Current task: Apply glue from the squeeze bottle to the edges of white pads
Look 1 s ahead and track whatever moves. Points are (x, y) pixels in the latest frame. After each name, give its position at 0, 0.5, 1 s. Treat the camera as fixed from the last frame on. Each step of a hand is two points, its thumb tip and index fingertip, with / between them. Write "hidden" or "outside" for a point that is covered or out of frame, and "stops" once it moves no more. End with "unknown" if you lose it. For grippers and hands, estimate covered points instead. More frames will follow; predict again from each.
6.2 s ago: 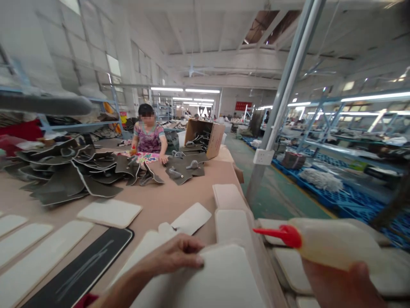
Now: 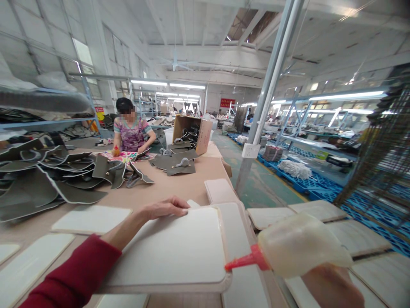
white rounded pad: (172, 250) (172, 246) (180, 242)
left hand: (188, 214)/(191, 220) (186, 206)/(191, 210) (190, 204)/(194, 207)

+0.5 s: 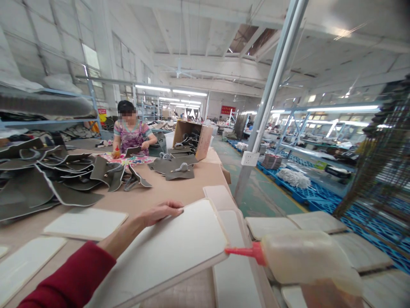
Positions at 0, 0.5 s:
white rounded pad: (168, 255) (176, 250)

